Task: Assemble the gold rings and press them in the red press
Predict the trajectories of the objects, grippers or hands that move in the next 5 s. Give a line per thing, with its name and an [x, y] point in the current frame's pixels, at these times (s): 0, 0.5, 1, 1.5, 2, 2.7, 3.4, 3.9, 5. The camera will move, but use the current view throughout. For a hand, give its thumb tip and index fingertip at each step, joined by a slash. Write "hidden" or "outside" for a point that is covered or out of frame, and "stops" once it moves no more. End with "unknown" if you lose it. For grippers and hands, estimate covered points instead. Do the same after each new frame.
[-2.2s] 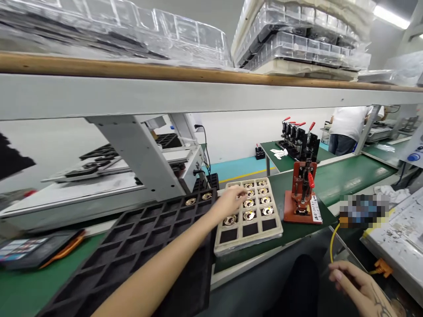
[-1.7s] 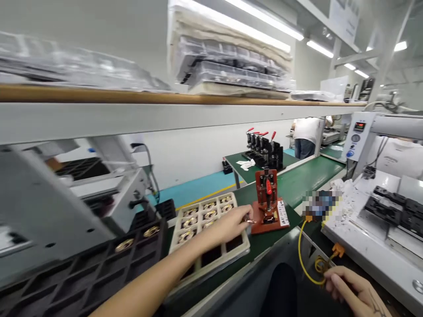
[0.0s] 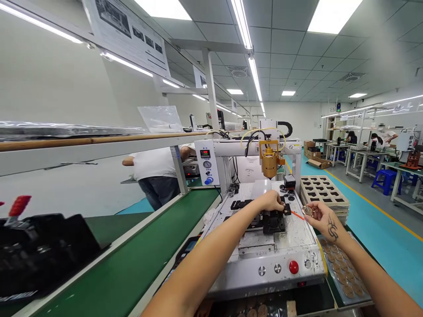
gold ring case: [308, 211] [279, 209] [279, 208] [262, 211] [262, 211] [262, 211] hidden hidden hidden
gold ring case: [280, 202] [248, 206] [214, 255] outside outside outside outside outside outside
left hand: [286, 204]/[284, 201] [254, 212]/[255, 207] [214, 264]/[220, 246] outside/[235, 309] outside outside outside outside outside
right hand: [304, 215]/[305, 208] [278, 209]/[279, 207] [278, 209]/[280, 209] [314, 265]/[320, 262] outside outside outside outside outside

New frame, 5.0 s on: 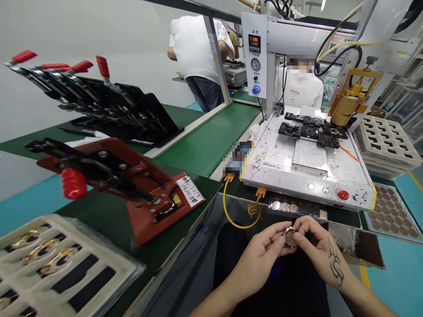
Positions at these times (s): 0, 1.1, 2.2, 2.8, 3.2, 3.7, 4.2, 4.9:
gold ring case: [291, 237] [288, 225] [250, 209] [222, 203] [201, 197] [176, 196] [154, 213] [158, 217]
gold ring case: hidden hidden hidden [97, 243] [97, 243] [136, 219] outside hidden
round copper-coloured disc: [291, 238] [288, 227] [231, 231] [177, 234] [147, 225] [135, 214] [113, 231] [84, 247]
red-handled press lever: [74, 183] [74, 183] [75, 189] [72, 184] outside [38, 117] [38, 117] outside
left hand: [290, 237]/[296, 224] [286, 234]/[281, 215] [116, 194]/[128, 209] [123, 180]/[51, 223] outside [175, 201]/[171, 203] [73, 261]/[73, 250] outside
right hand: [295, 232]/[300, 242] [290, 226]/[292, 229] [256, 219]/[249, 205] [224, 211]/[222, 195] [205, 203]/[203, 192] [181, 204]/[178, 194] [147, 207]/[152, 202] outside

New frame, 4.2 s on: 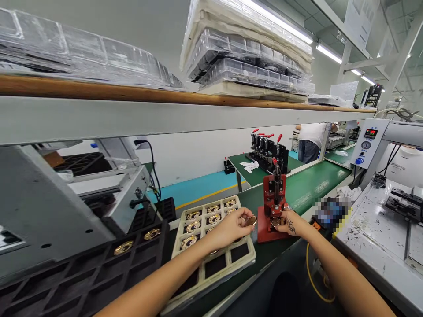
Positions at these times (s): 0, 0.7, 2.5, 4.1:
gold ring case: [251, 221] [237, 229] [87, 264] [90, 277]
gold ring case: [214, 247] [214, 247] [214, 247] [266, 235]
red-handled press lever: [275, 162] [279, 163] [282, 192] [282, 192]
left hand: [256, 228]/[253, 221] [241, 236]/[245, 226] [111, 252]/[107, 246] [262, 237]/[266, 240]
right hand: [274, 216]/[275, 214] [284, 151]/[270, 156] unknown

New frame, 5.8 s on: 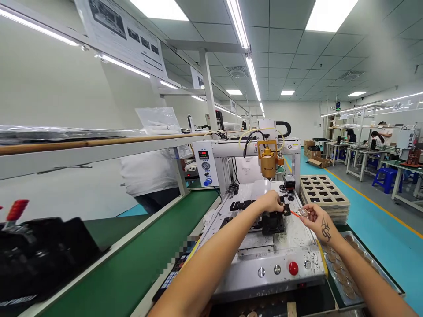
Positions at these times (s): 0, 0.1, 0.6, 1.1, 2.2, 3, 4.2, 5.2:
gold ring case: [280, 203] [278, 198] [241, 220] [222, 266] outside outside outside outside
gold ring case: [303, 212] [295, 209] [280, 207] [280, 209] [278, 199] [278, 199] hidden hidden
left hand: [288, 202]/[285, 199] [285, 201]/[283, 199] [245, 226]/[248, 219] [216, 281]/[226, 258] outside outside outside outside
right hand: [300, 216]/[302, 210] [292, 214]/[293, 208] [278, 210]/[279, 208] [278, 209]/[279, 209] outside outside outside outside

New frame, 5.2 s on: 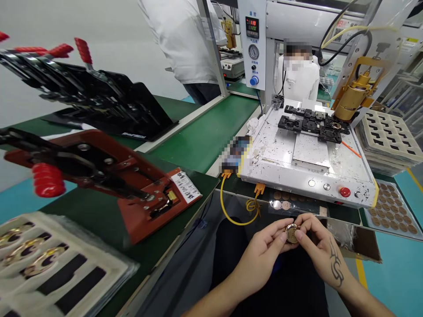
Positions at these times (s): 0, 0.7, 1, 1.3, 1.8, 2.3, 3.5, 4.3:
gold ring case: [292, 233] [288, 231] [277, 219] [263, 222] [240, 205] [203, 195] [155, 206] [160, 213]
gold ring case: hidden hidden hidden hidden hidden [117, 225] outside hidden
round copper-coloured disc: hidden hidden hidden hidden hidden [116, 223] outside outside
round copper-coloured disc: [293, 233] [288, 230] [278, 220] [261, 226] [234, 210] [195, 200] [147, 210] hidden
red-handled press lever: [48, 180] [48, 180] [48, 180] [48, 180] [55, 181] outside [46, 106] [35, 184]
left hand: [291, 233]/[297, 221] [288, 238]/[291, 215] [280, 229]/[276, 221] [262, 228]/[262, 232] [89, 193]/[96, 214] unknown
right hand: [297, 230]/[300, 240] [292, 233]/[289, 230] [282, 220]/[282, 225] [265, 238]/[256, 217] [238, 222]/[228, 208] [198, 210]/[192, 197] [131, 204]/[133, 195] outside

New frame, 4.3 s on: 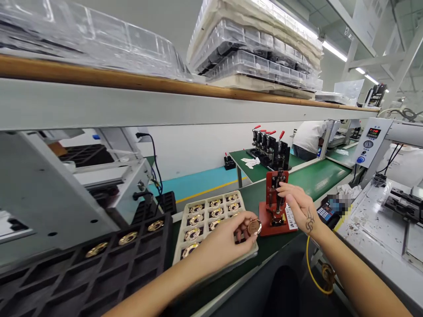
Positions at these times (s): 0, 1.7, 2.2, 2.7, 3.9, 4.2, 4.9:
gold ring case: [254, 227] [42, 274] [31, 283] hidden hidden hidden hidden
gold ring case: [190, 251] [190, 251] [192, 251] [298, 242] outside outside outside
left hand: [253, 237]/[258, 228] [88, 253]/[83, 246] [189, 262]/[199, 251] [293, 238]/[295, 246] outside outside outside

